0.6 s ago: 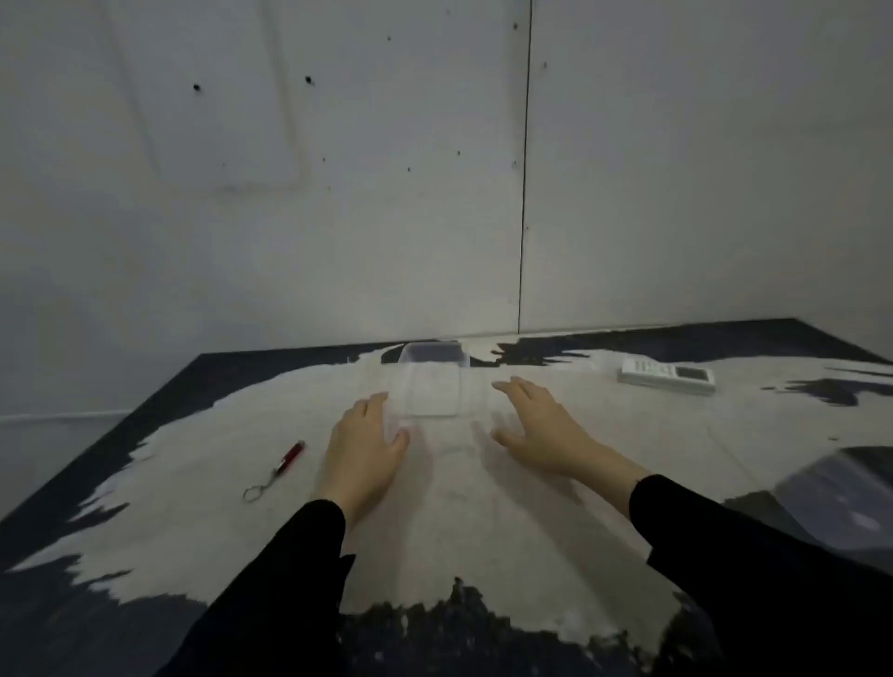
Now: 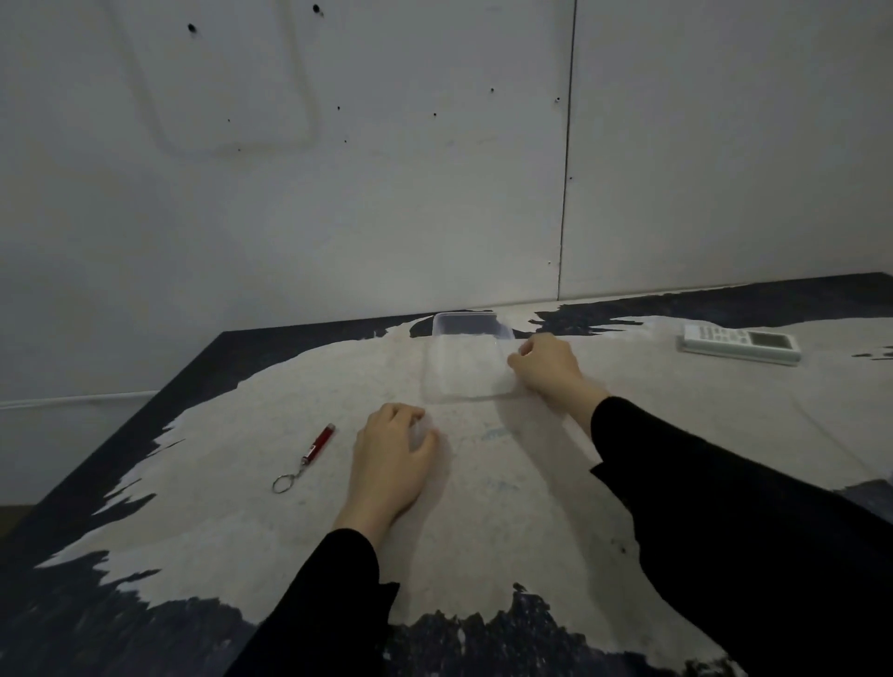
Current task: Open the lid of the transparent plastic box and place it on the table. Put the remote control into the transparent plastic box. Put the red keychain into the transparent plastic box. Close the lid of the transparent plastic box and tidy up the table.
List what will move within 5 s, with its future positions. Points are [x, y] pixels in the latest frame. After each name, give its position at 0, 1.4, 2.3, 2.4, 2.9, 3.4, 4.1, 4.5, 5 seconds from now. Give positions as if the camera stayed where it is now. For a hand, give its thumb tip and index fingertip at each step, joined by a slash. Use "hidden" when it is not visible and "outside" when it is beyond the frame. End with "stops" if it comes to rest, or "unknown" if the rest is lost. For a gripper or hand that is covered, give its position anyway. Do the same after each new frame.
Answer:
transparent plastic box: [470, 359] [551, 480] stops
transparent plastic lid: [862, 444] [862, 444] [862, 444] [862, 444] [862, 444] [862, 444] [862, 444] [862, 444] outside
white remote control: [739, 345] [640, 344] [537, 456] stops
red keychain: [313, 451] [313, 451] [409, 435] [424, 433] [513, 419] [528, 472] [542, 500] stops
left hand: [431, 423]/[423, 408] [473, 422]/[488, 422] [343, 436]/[316, 428] [331, 436]/[316, 435] [498, 385]/[498, 381] [510, 452]/[508, 454] [529, 495]/[518, 486] [529, 470]/[510, 481] [496, 435]/[494, 413]
right hand: [516, 360]/[517, 368] [645, 364]/[653, 334] [571, 427]/[559, 414] [576, 423]/[563, 414] [525, 458]/[516, 388] [581, 464]/[565, 464] [591, 483]/[592, 484] [655, 376]/[662, 372] [767, 413]/[762, 423]

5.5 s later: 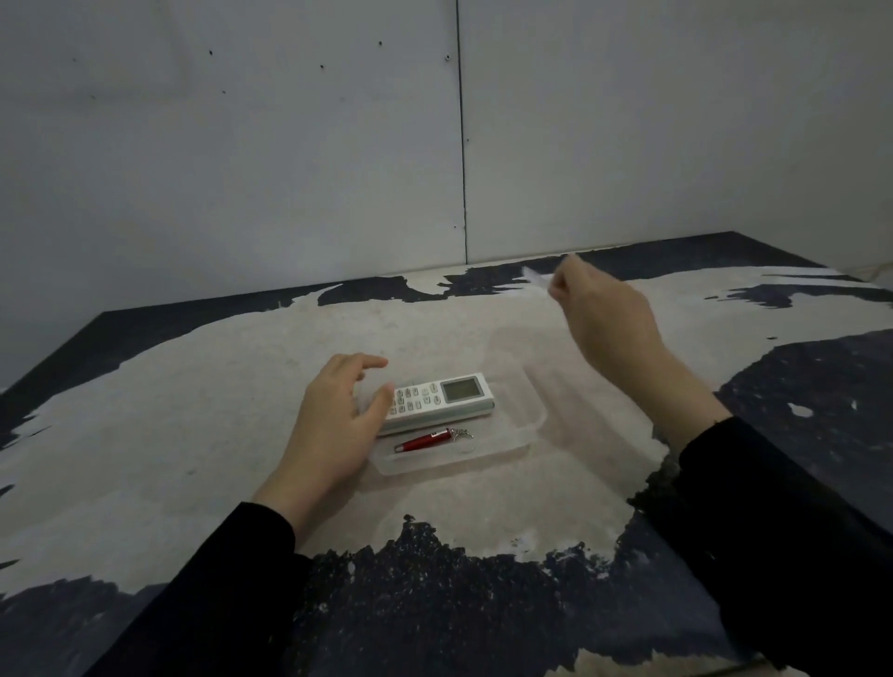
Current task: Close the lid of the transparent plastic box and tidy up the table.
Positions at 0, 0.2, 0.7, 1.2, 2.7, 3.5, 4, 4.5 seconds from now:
transparent plastic box: [452, 422] [452, 422] [452, 422] [452, 422] [452, 422] [549, 331] [676, 253] [692, 241]
transparent plastic lid: [547, 283] [426, 304] [354, 275] [418, 397] [426, 398] [592, 282] [697, 217] [697, 215]
white remote control: [435, 402] [435, 402] [435, 402] [435, 402] [435, 402] [551, 311] [669, 243] [683, 234]
red keychain: [430, 440] [430, 440] [430, 440] [430, 440] [430, 440] [553, 347] hidden hidden
left hand: [391, 380]/[391, 357] [419, 364]/[398, 292] [358, 327]/[357, 304] [364, 370]/[368, 363] [439, 389]/[427, 362] [536, 352]/[537, 338] [668, 288]/[656, 267] [681, 273]/[674, 240]
right hand: [560, 281]/[568, 286] [467, 335]/[470, 328] [512, 286]/[514, 270] [515, 345]/[504, 326] [453, 382]/[451, 358] [605, 328]/[589, 320] [674, 265]/[692, 263] [684, 256]/[710, 238]

